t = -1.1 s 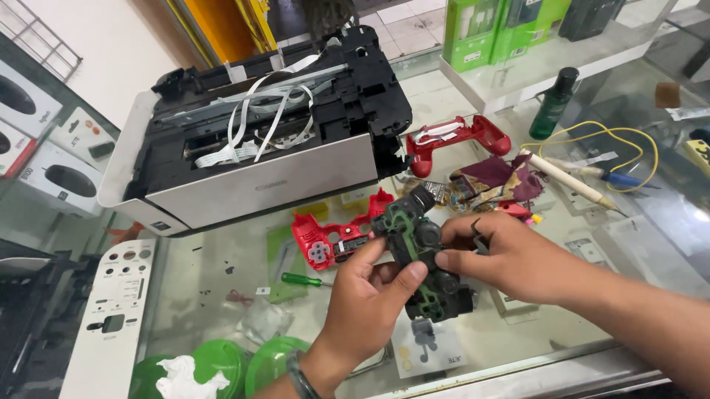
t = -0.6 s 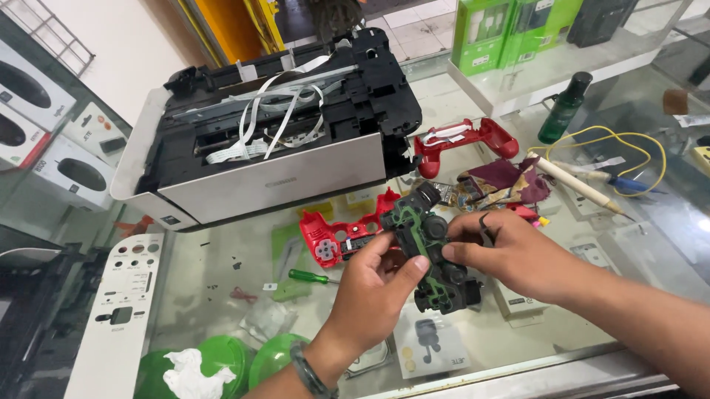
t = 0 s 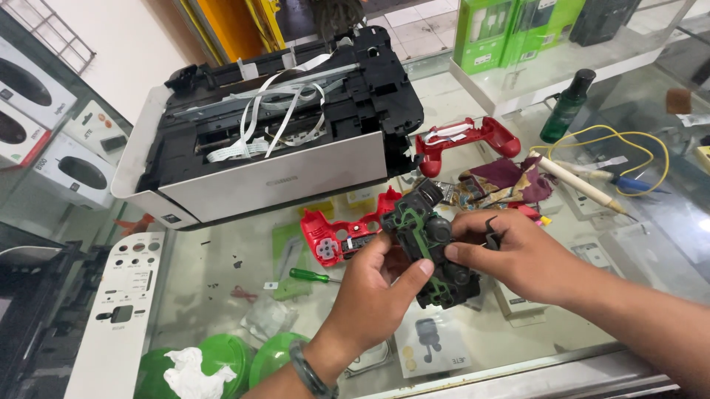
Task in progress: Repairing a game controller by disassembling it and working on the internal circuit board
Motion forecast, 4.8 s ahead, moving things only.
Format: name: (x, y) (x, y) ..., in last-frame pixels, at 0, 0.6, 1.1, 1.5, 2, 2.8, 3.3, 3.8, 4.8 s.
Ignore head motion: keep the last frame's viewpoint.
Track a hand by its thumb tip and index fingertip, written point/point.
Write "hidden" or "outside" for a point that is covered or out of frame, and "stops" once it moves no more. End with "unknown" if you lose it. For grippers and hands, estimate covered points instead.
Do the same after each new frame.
controller circuit board assembly with battery: (430, 248) (421, 242) (412, 231) (440, 259) (446, 237) (426, 245) (420, 247) (421, 255) (326, 189)
left hand: (428, 262)/(427, 235) (419, 257)/(415, 226) (414, 253)/(408, 222) (426, 264)/(440, 267) (395, 257)/(375, 238) (435, 263)/(425, 236) (426, 260)/(415, 222) (428, 265)/(418, 229) (331, 205)/(319, 173)
right hand: (447, 248)/(458, 261) (450, 241)/(437, 236) (447, 237)/(440, 238) (468, 250)/(477, 277) (463, 249)/(458, 251) (442, 266)/(438, 264) (439, 269)/(437, 248) (460, 240)/(451, 221) (466, 222)/(456, 203)

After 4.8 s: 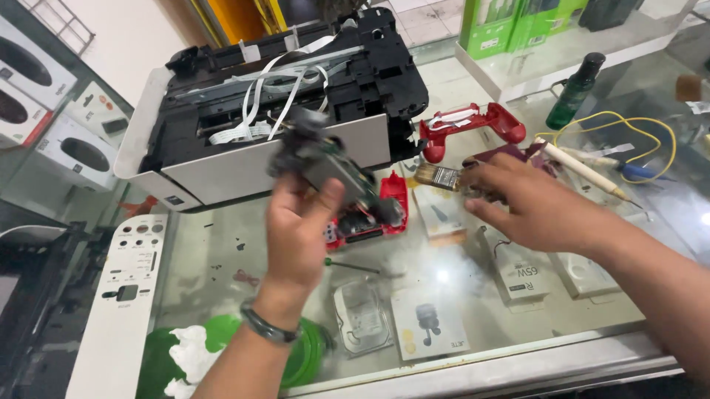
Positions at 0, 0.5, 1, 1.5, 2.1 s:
controller circuit board assembly with battery: (331, 168) (280, 180) (243, 154) (284, 157) (338, 171)
red controller front shell with button pads: (367, 217) (367, 217) (365, 208) (423, 187) (438, 247)
left hand: (335, 184)/(324, 153) (277, 179)/(281, 168) (236, 159)/(241, 153) (281, 159)/(284, 144) (334, 180)/(332, 151)
right hand: (470, 205)/(460, 187) (414, 204)/(409, 192) (358, 251)/(337, 204) (402, 241)/(405, 198) (437, 283)/(415, 228)

